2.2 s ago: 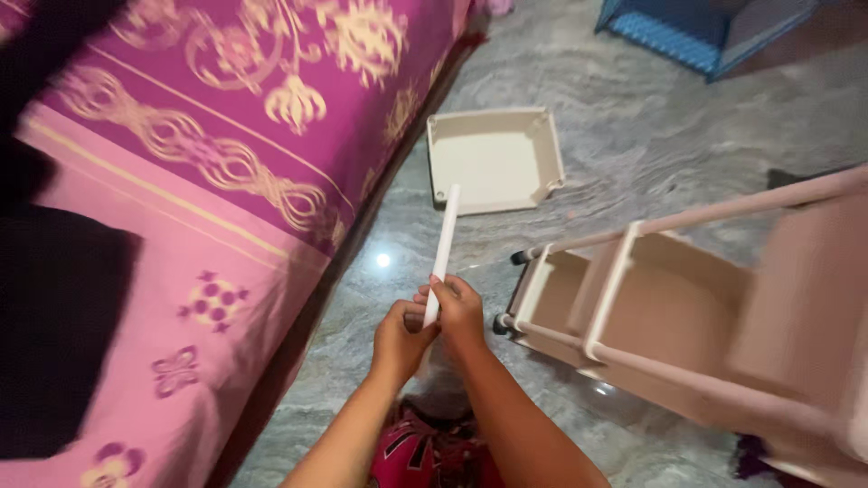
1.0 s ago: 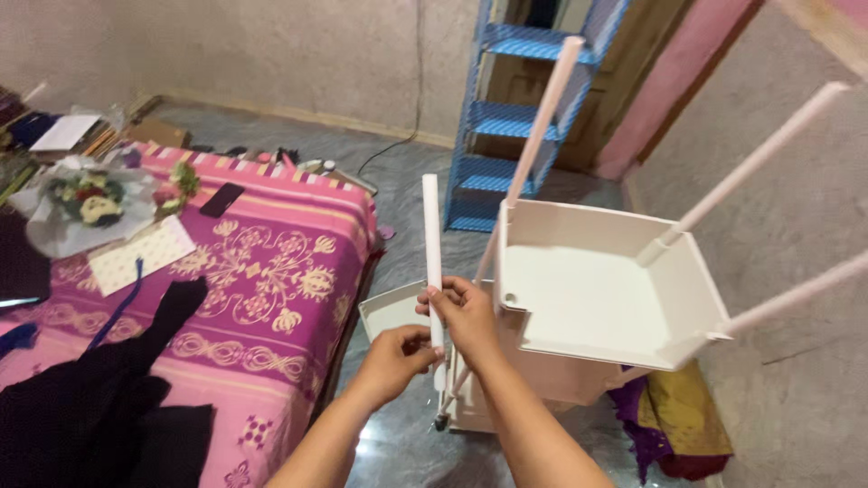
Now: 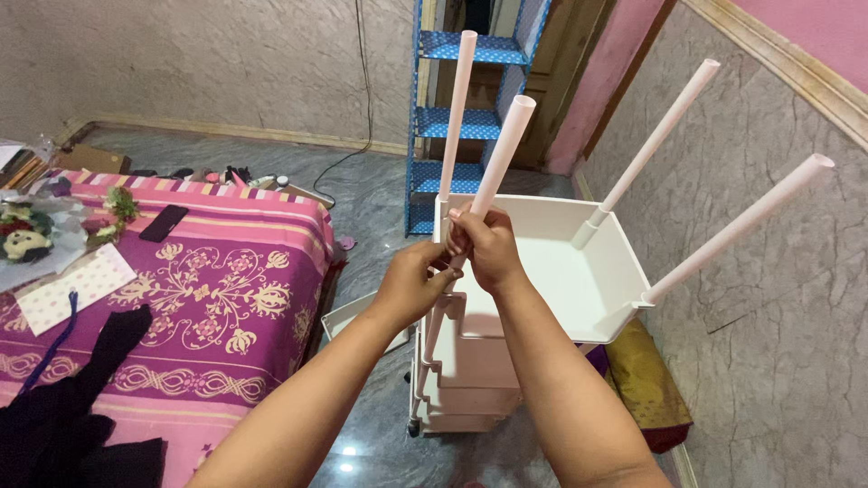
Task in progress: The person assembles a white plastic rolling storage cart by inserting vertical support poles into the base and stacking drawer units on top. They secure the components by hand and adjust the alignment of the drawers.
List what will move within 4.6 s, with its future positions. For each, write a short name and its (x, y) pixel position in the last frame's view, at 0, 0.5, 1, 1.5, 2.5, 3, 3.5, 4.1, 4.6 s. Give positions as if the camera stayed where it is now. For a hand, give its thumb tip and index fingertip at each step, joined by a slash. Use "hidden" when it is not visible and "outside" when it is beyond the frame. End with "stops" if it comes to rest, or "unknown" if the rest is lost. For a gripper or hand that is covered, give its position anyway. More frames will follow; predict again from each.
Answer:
white plastic support pole: (491, 183) (478, 196) (475, 195) (478, 211) (474, 218) (475, 213) (482, 210) (471, 211) (489, 223)
left hand: (457, 274)/(454, 260) (466, 277)/(457, 265) (458, 283)/(457, 267) (453, 300)/(457, 273) (449, 318)/(463, 287) (449, 318)/(459, 284) (453, 312)/(463, 281) (451, 317)/(462, 277) (458, 310)/(467, 281)
right hand: (456, 213)/(461, 233) (445, 224)/(464, 245) (445, 224)/(465, 240) (447, 225)/(453, 252) (450, 211)/(447, 222) (444, 236)/(465, 254) (450, 207)/(450, 242) (438, 239)/(453, 258) (464, 222)/(454, 237)

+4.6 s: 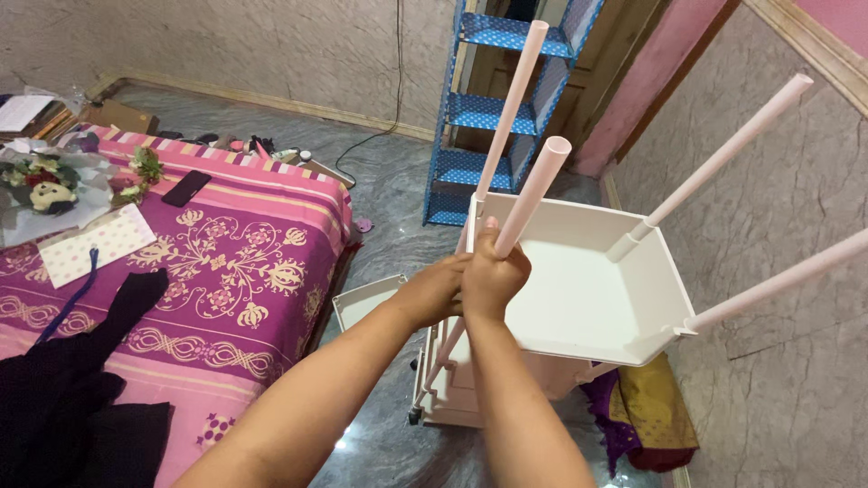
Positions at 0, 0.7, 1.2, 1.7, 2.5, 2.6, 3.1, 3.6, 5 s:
white plastic support pole: (517, 224) (509, 209) (508, 215) (511, 216) (507, 207) (505, 205) (501, 191) (498, 156) (584, 132)
white rolling storage cart: (536, 328) (531, 321) (531, 326) (534, 319) (534, 328) (532, 325) (538, 325) (543, 312) (605, 393)
left hand: (474, 312)/(486, 283) (466, 320)/(483, 284) (468, 320)/(479, 291) (470, 313)/(489, 272) (475, 309)/(481, 276) (477, 305)/(481, 271) (475, 292)/(480, 273) (474, 261)/(483, 243) (413, 205)/(427, 192)
right hand: (491, 221)/(478, 236) (466, 229)/(473, 262) (461, 253)/(474, 269) (473, 231)/(467, 260) (479, 290)/(494, 268) (485, 302)/(492, 283) (483, 295)/(487, 282) (482, 268)/(487, 254) (415, 219)/(426, 206)

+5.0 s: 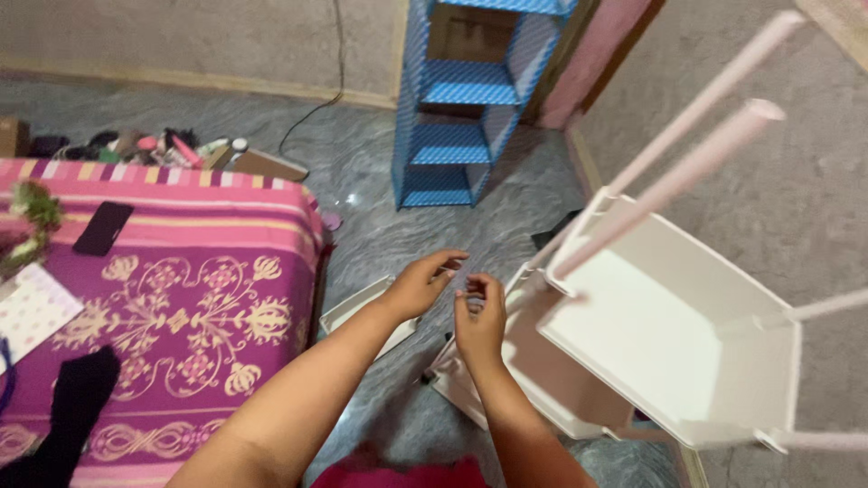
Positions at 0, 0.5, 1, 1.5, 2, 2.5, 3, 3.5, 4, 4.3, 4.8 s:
white plastic tray bin: (366, 314) (366, 314) (366, 314) (366, 314) (377, 318) (377, 324) (372, 320) (362, 281) (355, 260) (354, 255) (391, 243)
left hand: (452, 275)/(465, 256) (350, 296)/(351, 287) (346, 345)/(346, 337) (343, 348)/(329, 343) (348, 347)/(332, 348) (343, 356)/(329, 353) (324, 334)/(315, 332) (297, 295)/(288, 293) (270, 269)/(258, 265) (261, 262)/(245, 256) (262, 245)/(253, 224)
right hand: (459, 293)/(471, 277) (387, 301)/(390, 289) (394, 327)/(396, 320) (403, 310)/(404, 305) (412, 306)/(416, 304) (420, 314)/(420, 308) (430, 316)/(424, 311) (436, 282)/(426, 277) (447, 267)/(438, 257) (460, 256)/(449, 245) (525, 247)/(515, 229)

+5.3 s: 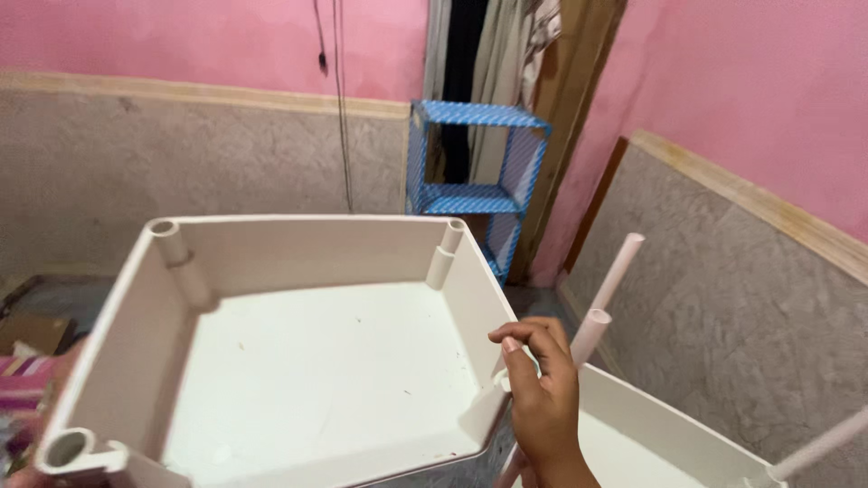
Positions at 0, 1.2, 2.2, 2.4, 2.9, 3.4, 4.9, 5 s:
white plastic support pole: (578, 352) (578, 352) (578, 352) (578, 352) (578, 352) (578, 352) (449, 462) (443, 468)
white plastic tray bin: (298, 355) (670, 374) (654, 412) (644, 418) (639, 425) (643, 419) (673, 474) (678, 473)
white rolling storage cart: (644, 441) (644, 441) (644, 441) (644, 441) (644, 441) (644, 441) outside outside
left hand: (209, 393)/(217, 355) (401, 265)/(461, 207) (444, 292)/(491, 262) (444, 299)/(488, 267) (436, 299)/(481, 270) (422, 294)/(473, 270) (472, 430)/(477, 392) (468, 431)/(475, 396)
right hand: (509, 344)/(497, 340) outside outside outside outside outside (476, 406)/(494, 348) (481, 412)/(504, 354)

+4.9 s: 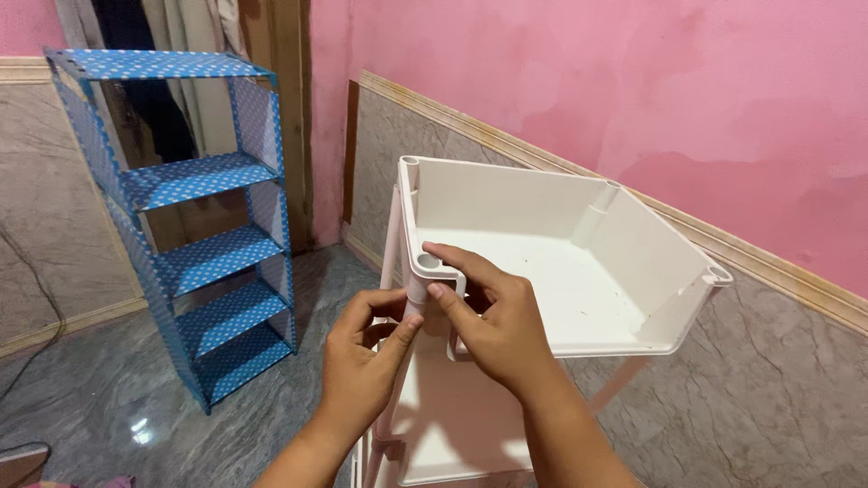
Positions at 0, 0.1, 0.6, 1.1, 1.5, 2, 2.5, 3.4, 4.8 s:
white plastic tray bin: (545, 264) (544, 265) (558, 267) (550, 259) (550, 265) (522, 273) (531, 274) (530, 277) (553, 314)
white rolling storage cart: (461, 420) (459, 422) (463, 422) (451, 408) (452, 411) (484, 423) (483, 435) (496, 443) outside
left hand: (420, 320)/(409, 297) (419, 322)/(409, 299) (392, 246)/(415, 220) (415, 241)/(452, 246) (424, 243)/(447, 237) (470, 351)/(447, 292) (428, 307)/(436, 279) (467, 288)/(472, 259) (665, 365)/(641, 375)
right hand: (434, 289)/(429, 246) (434, 294)/(433, 251) (466, 177)/(453, 209) (436, 147)/(467, 221) (447, 181)/(457, 242) (722, 285)/(730, 274) (690, 330)/(697, 309) (671, 381)/(689, 365) (721, 251)/(749, 324)

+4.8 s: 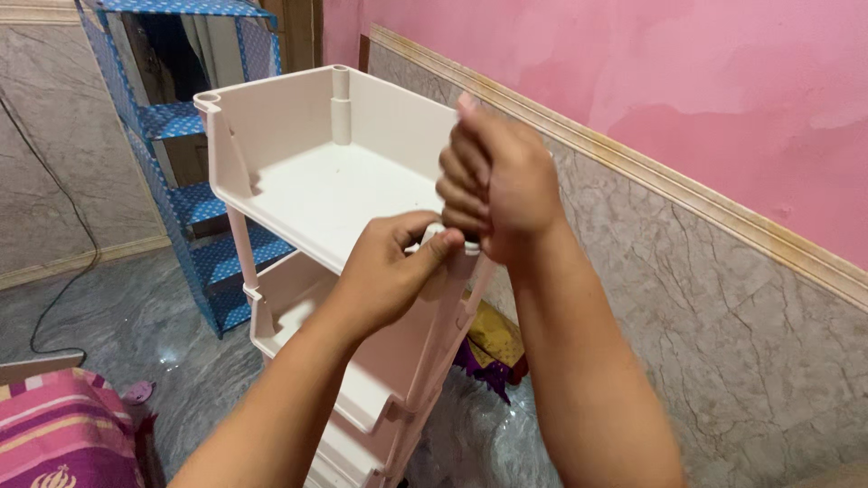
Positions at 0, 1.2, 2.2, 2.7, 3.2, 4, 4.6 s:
white plastic tray bin: (346, 176) (339, 185) (350, 158) (315, 165) (331, 168) (330, 172) (328, 195)
white rolling storage cart: (373, 352) (314, 362) (324, 369) (320, 383) (315, 382) (318, 385) (319, 404)
left hand: (462, 236)/(456, 253) (401, 259)/(420, 277) (208, 147)/(216, 151) (405, 215)/(376, 203) (405, 222)/(376, 208) (384, 239)/(363, 220) (346, 271)/(333, 248)
right hand: (477, 92)/(504, 173) (549, 213)/(552, 193) (402, 291)/(412, 288) (368, 295)/(381, 284) (359, 298)/(383, 302) (349, 304)/(368, 301) (305, 340)/(329, 320)

